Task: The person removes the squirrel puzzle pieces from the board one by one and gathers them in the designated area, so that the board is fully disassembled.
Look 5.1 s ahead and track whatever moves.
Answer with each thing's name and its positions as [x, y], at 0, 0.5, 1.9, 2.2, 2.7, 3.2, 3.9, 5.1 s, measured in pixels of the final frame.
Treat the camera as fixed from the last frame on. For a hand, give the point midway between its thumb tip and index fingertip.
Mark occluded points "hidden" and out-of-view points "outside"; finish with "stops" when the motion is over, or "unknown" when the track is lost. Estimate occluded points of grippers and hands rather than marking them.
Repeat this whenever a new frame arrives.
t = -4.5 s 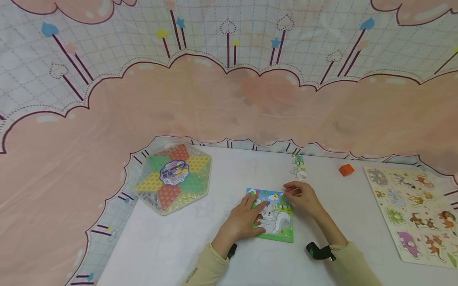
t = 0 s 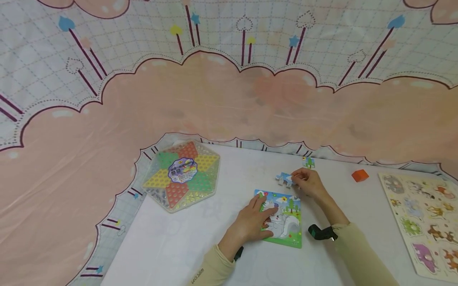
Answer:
blue sky puzzle piece: [285, 180] [286, 176] [288, 169] [288, 168] [289, 167] [290, 162] [291, 159] [291, 157]
right hand: [288, 177] [289, 173] [290, 167] [290, 166] [291, 164] [292, 159] [292, 157] [292, 154]

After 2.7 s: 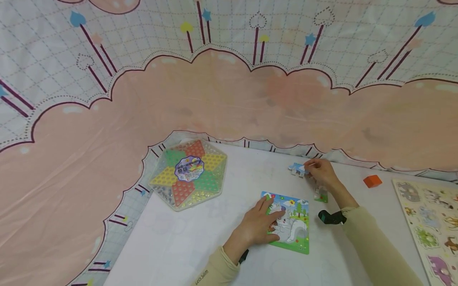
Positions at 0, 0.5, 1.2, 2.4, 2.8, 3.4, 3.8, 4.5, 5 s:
blue sky puzzle piece: [298, 169] [299, 164] [300, 161] stops
right hand: [300, 166] [301, 161] [301, 159] [301, 156] [300, 158] [298, 163] [298, 162] [300, 160] [299, 181]

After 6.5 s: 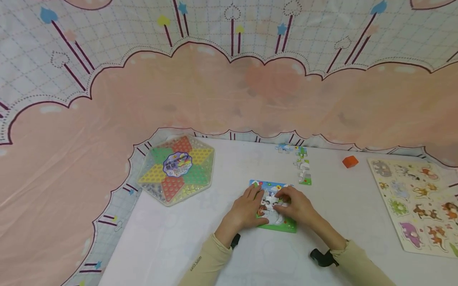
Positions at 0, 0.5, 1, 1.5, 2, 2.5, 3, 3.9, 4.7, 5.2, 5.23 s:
squirrel head puzzle piece: [270, 202] [272, 201] [277, 190] [280, 180] [284, 171] [285, 162] [285, 160] stops
right hand: [270, 202] [274, 197] [278, 186] [281, 177] [285, 166] [285, 161] [286, 158] [282, 158] stops

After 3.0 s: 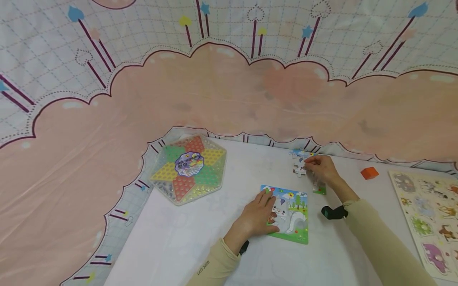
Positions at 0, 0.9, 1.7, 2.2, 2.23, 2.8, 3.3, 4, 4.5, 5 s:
right hand: [300, 164] [296, 164] [294, 167] [295, 166] [295, 166] [297, 174] [292, 195] [282, 223] stops

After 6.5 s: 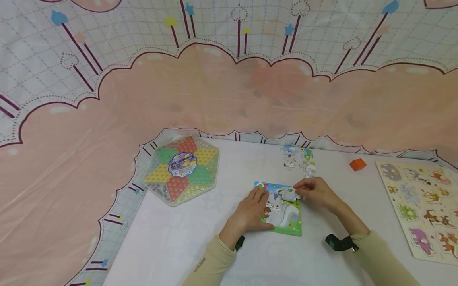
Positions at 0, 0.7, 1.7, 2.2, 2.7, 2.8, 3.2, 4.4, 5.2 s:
squirrel body puzzle piece: [289, 194] [292, 177] [290, 175] stops
left hand: [266, 209] [266, 209] [266, 210] [266, 209] [265, 208] [264, 208] [262, 207] [254, 204] [254, 204]
right hand: [291, 191] [294, 173] [292, 174] [291, 173] [280, 180] [277, 183] [266, 195] stops

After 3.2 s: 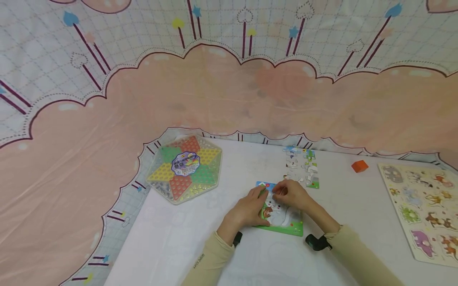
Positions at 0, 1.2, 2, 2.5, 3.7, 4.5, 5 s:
green tree puzzle piece: hidden [264, 192] [264, 191] [270, 183] [276, 161] [275, 152] [274, 150]
right hand: [269, 195] [266, 198] [266, 195] [269, 187] [275, 163] [273, 154] [273, 153]

